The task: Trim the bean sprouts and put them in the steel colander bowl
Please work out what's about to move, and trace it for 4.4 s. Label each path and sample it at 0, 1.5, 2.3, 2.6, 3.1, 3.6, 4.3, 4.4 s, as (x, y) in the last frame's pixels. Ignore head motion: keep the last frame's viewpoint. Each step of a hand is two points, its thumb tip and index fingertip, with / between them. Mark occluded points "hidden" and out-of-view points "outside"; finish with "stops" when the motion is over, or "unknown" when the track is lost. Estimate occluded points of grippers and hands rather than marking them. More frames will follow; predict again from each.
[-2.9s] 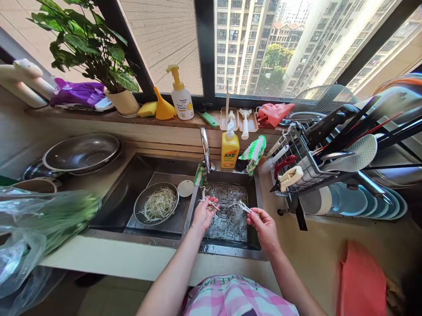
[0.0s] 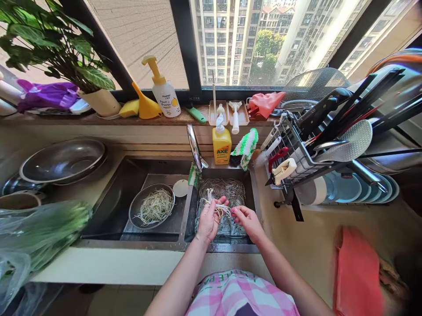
left hand: (216, 200)/(217, 202) (224, 209)/(223, 205) (222, 206)/(221, 204) (223, 206)/(224, 205) (223, 208)/(224, 208) (227, 211)/(228, 213) stops
right hand: (234, 209)/(231, 212) (236, 214)/(238, 216) (240, 209)/(236, 205) (234, 211)/(231, 206) (239, 206)/(238, 204) (235, 203)/(232, 204) stops

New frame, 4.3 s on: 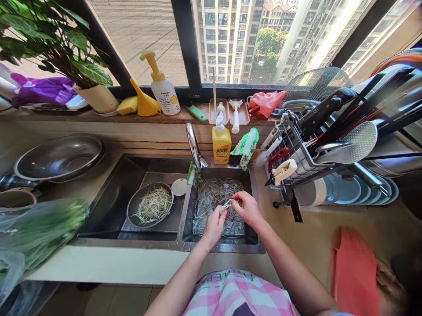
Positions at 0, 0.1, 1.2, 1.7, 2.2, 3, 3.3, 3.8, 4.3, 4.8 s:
handful of bean sprouts: (225, 208) (225, 208) (226, 224) (225, 219) (224, 221) (222, 231) (217, 218) (215, 206) stops
left hand: (228, 213)/(228, 215) (228, 213)/(229, 215) (229, 212)/(230, 216) (232, 219)/(228, 215) (230, 215)/(228, 217) (230, 221)/(230, 226) (216, 208)/(219, 208) (213, 202)/(219, 202) stops
right hand: (234, 200)/(232, 201) (234, 201)/(233, 202) (229, 211)/(227, 213) (230, 213)/(227, 212) (235, 204)/(234, 205) (229, 205)/(227, 206) (235, 206)/(232, 207) (220, 215)/(218, 210) (222, 210)/(222, 211) (220, 213)/(218, 214)

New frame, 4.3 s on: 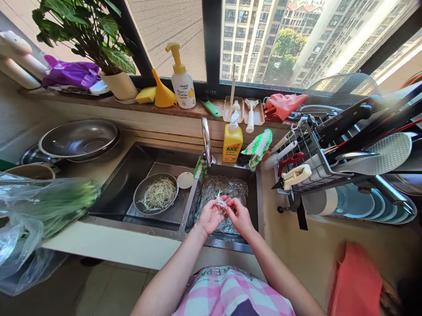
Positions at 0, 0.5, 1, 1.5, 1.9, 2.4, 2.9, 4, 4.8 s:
handful of bean sprouts: (221, 203) (221, 203) (222, 205) (222, 203) (221, 203) (185, 198) hidden hidden hidden
left hand: (219, 200)/(225, 197) (218, 199)/(223, 196) (222, 202)/(225, 200) (213, 196)/(216, 195) (212, 196)/(215, 195) (177, 195)/(180, 194) (152, 184)/(149, 186) (228, 211)/(226, 210) (224, 206)/(222, 209)
right hand: (227, 207)/(227, 209) (225, 210)/(223, 210) (227, 211)/(226, 212) (241, 203)/(237, 206) (235, 212)/(233, 212) (231, 224)/(232, 227) (234, 231)/(235, 235) (247, 232)/(245, 236) (240, 224)/(239, 227)

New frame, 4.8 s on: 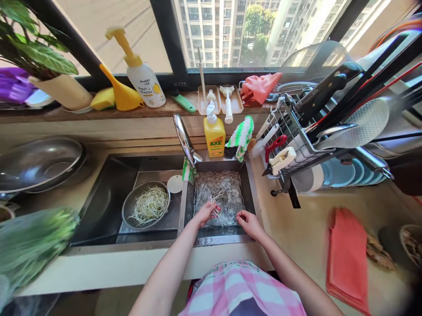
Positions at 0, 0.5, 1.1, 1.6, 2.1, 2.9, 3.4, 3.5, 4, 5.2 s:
handful of bean sprouts: (214, 205) (213, 205) (214, 202) (218, 207) (208, 200) (207, 199) (213, 201) (212, 201) (219, 204) (218, 210)
left hand: (218, 202)/(218, 205) (211, 200)/(212, 200) (212, 200)/(212, 200) (216, 203)/(216, 202) (206, 197)/(205, 197) (204, 196)/(205, 196) (209, 198)/(211, 198) (208, 197)/(210, 197) (216, 200)/(217, 199) (221, 208)/(224, 206)
right hand: (237, 216)/(236, 219) (235, 203)/(234, 207) (227, 212)/(227, 215) (227, 208)/(230, 209) (232, 212)/(231, 214) (227, 213)/(224, 213) (219, 212)/(218, 215) (220, 213)/(220, 217) (221, 212)/(219, 211) (220, 205)/(218, 203)

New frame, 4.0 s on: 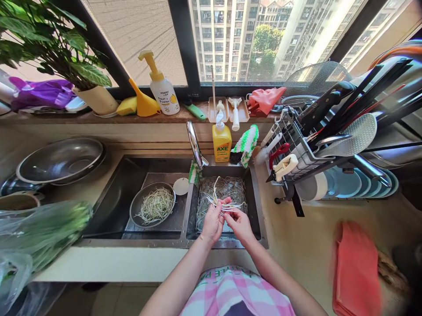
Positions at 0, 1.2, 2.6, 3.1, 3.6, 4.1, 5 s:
handful of bean sprouts: (223, 206) (222, 213) (224, 209) (222, 208) (213, 216) (208, 217) (221, 213)
left hand: (221, 203)/(221, 202) (225, 210)/(228, 209) (227, 213)/(224, 218) (225, 214)/(221, 219) (221, 211)/(219, 217) (212, 208)/(216, 211) (225, 205)/(225, 207)
right hand: (225, 214)/(223, 214) (224, 207)/(222, 206) (232, 203)/(229, 205) (230, 200)/(225, 197) (235, 187)/(235, 192) (234, 197)/(233, 201) (225, 205)/(226, 206)

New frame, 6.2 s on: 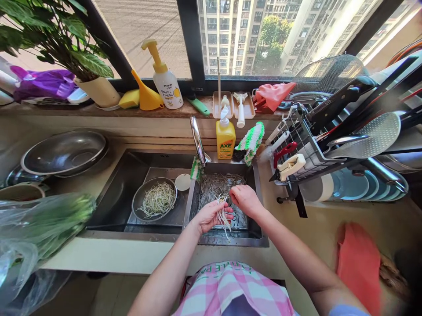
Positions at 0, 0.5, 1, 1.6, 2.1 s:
handful of bean sprouts: (222, 213) (217, 204) (218, 206) (215, 207) (227, 213)
left hand: (226, 204)/(227, 206) (212, 194)/(216, 194) (210, 197)/(214, 197) (211, 198)/(214, 199) (232, 209)/(234, 209)
right hand: (233, 194)/(231, 196) (237, 207)/(239, 209) (234, 208)/(233, 206) (245, 195)/(245, 201) (224, 198)/(231, 203)

